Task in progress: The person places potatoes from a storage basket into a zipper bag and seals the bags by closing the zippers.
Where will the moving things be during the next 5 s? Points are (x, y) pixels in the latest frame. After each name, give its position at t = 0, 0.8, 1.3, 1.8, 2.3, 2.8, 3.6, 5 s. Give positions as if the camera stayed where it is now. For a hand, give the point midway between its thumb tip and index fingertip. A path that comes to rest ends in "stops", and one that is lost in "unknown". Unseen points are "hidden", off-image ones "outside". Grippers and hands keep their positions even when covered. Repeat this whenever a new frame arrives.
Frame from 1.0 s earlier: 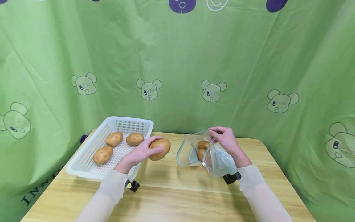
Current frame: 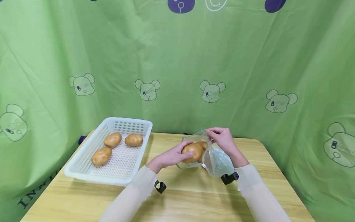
brown potato: (192, 153) (194, 154) (200, 156) (204, 163) stops
left hand: (202, 146) (202, 152) (204, 149) (196, 149) (169, 149) (139, 152) (124, 152) (118, 155)

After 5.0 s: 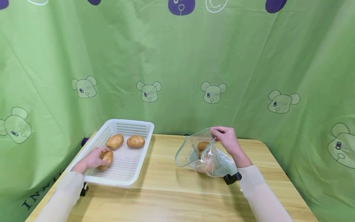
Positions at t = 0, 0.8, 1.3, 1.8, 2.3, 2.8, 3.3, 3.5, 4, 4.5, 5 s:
brown potato: (105, 160) (106, 163) (109, 160) (120, 149) (148, 151) (175, 152) (190, 149) (190, 148) (192, 149) (193, 159) (193, 159)
left hand: (119, 156) (119, 160) (122, 155) (133, 145) (160, 147) (186, 148) (200, 145) (200, 143) (200, 144) (199, 146) (184, 140)

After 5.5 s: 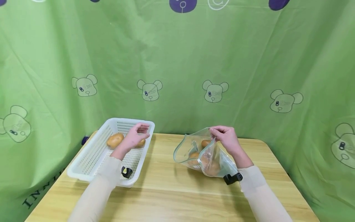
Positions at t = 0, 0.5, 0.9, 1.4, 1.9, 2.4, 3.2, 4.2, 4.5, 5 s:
brown potato: (138, 142) (138, 142) (138, 142) (137, 141) (138, 141) (139, 142) (134, 134) (175, 142) (184, 146) (190, 149)
left hand: (159, 130) (151, 132) (150, 134) (148, 137) (149, 139) (149, 139) (145, 133) (185, 140) (194, 144) (199, 147)

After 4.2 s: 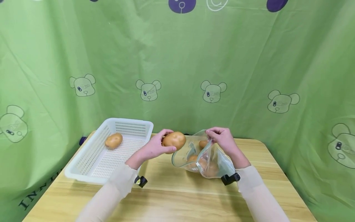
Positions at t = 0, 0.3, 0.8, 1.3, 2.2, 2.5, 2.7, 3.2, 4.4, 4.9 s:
brown potato: (174, 141) (183, 146) (188, 148) (194, 148) (197, 148) (201, 147) stops
left hand: (183, 140) (192, 144) (198, 147) (204, 147) (205, 147) (204, 146) (204, 147) (199, 148) (140, 133) (129, 137)

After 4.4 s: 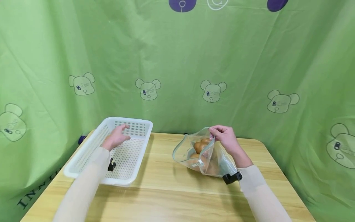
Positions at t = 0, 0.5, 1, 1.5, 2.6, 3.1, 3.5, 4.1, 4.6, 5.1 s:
brown potato: (113, 140) (113, 140) (114, 139) (116, 140) (124, 141) (131, 132) (144, 133) (169, 143) (182, 148) (189, 147)
left hand: (139, 132) (129, 136) (125, 136) (128, 138) (134, 139) (141, 130) (153, 131) (178, 142) (191, 145) (198, 145)

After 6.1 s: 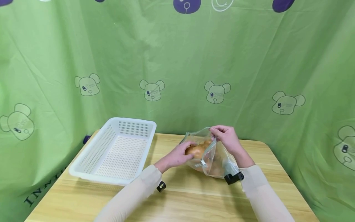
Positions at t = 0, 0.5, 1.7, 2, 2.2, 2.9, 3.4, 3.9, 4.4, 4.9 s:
clear zipper bag: (210, 155) (210, 155) (207, 155) (207, 154) (207, 154) (198, 153) (194, 151) (198, 145) (197, 142) (195, 142)
brown potato: (196, 152) (195, 153) (197, 161) (201, 162) (203, 163) (193, 158) (192, 156) hidden hidden hidden
left hand: (204, 148) (201, 148) (198, 141) (198, 136) (197, 133) (187, 125) (184, 123) (177, 121) (175, 118) (174, 110)
right hand: (218, 129) (219, 129) (219, 128) (219, 127) (220, 128) (219, 151) (211, 164) (230, 151) (236, 139) (241, 117)

